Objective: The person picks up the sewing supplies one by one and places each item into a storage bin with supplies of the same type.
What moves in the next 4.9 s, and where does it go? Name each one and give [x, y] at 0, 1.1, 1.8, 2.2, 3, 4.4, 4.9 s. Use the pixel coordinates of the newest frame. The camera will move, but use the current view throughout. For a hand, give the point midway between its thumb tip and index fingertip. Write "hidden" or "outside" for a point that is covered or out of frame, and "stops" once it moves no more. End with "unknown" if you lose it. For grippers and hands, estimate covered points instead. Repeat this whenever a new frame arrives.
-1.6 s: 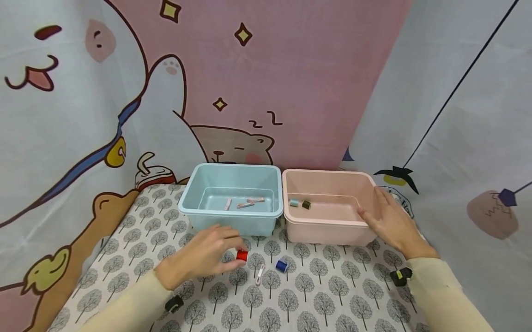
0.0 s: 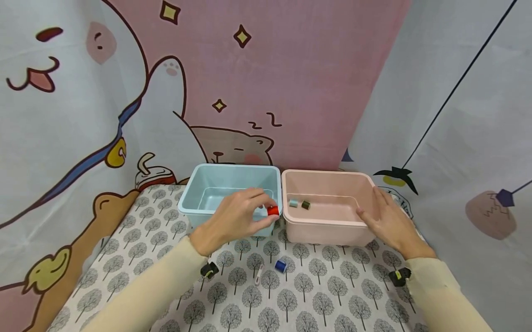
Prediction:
red thread spool: [273, 211] [289, 182] [302, 173] [306, 173] [292, 211] stops
left hand: [281, 213] [297, 184] [310, 176] [315, 177] [314, 175] [298, 206] [296, 224]

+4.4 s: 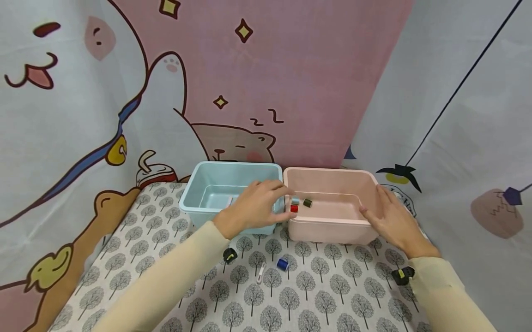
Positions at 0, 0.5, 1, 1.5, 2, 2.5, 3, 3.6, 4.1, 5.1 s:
dark blue thread spool: [283, 264] [283, 264] [283, 264] [283, 264] [283, 264] [283, 264] [283, 264] [285, 264] [286, 259] [290, 240]
left hand: [300, 205] [299, 222] [298, 239] [296, 255] [295, 263] [295, 267] [293, 269] [293, 268] [295, 262] [299, 244]

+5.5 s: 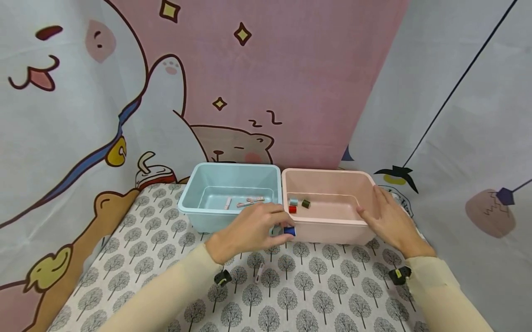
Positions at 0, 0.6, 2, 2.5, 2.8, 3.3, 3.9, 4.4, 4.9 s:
dark blue thread spool: [289, 231] [294, 213] [305, 179] [310, 176] [311, 175] [300, 208] stops
left hand: [299, 233] [302, 215] [314, 182] [319, 179] [320, 179] [321, 178] [316, 180] [311, 187] [303, 198]

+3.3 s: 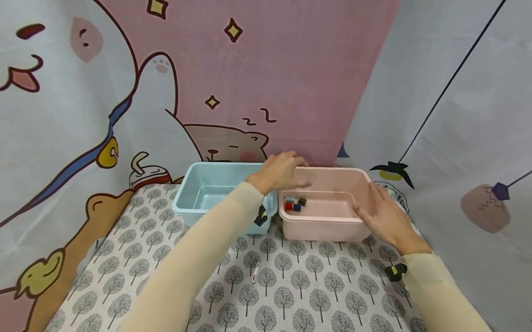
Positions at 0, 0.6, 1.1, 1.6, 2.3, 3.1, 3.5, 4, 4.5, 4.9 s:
left hand: [316, 176] [311, 178] [306, 186] [299, 197] [289, 214] [278, 234] [275, 248] [272, 263] [267, 274] [263, 270]

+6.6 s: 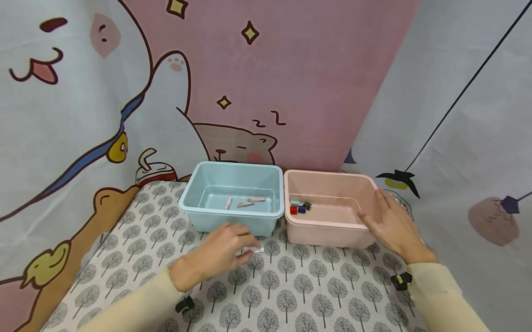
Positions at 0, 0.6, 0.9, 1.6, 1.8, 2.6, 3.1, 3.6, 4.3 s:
small pale pink clip: [255, 250] [251, 232] [248, 219] [240, 187] [238, 179] [237, 164] [238, 164] [238, 201] [238, 201]
left hand: [262, 253] [258, 234] [255, 223] [247, 189] [245, 182] [244, 167] [247, 166] [249, 165] [242, 174]

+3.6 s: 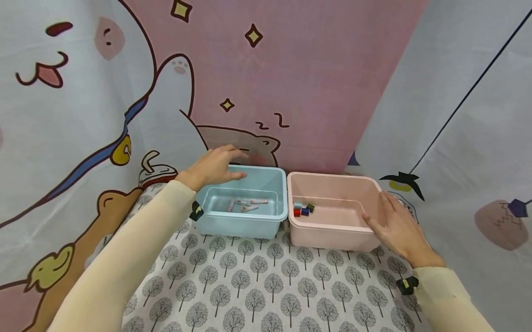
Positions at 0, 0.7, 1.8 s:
left hand: [253, 167] [246, 176] [233, 218]

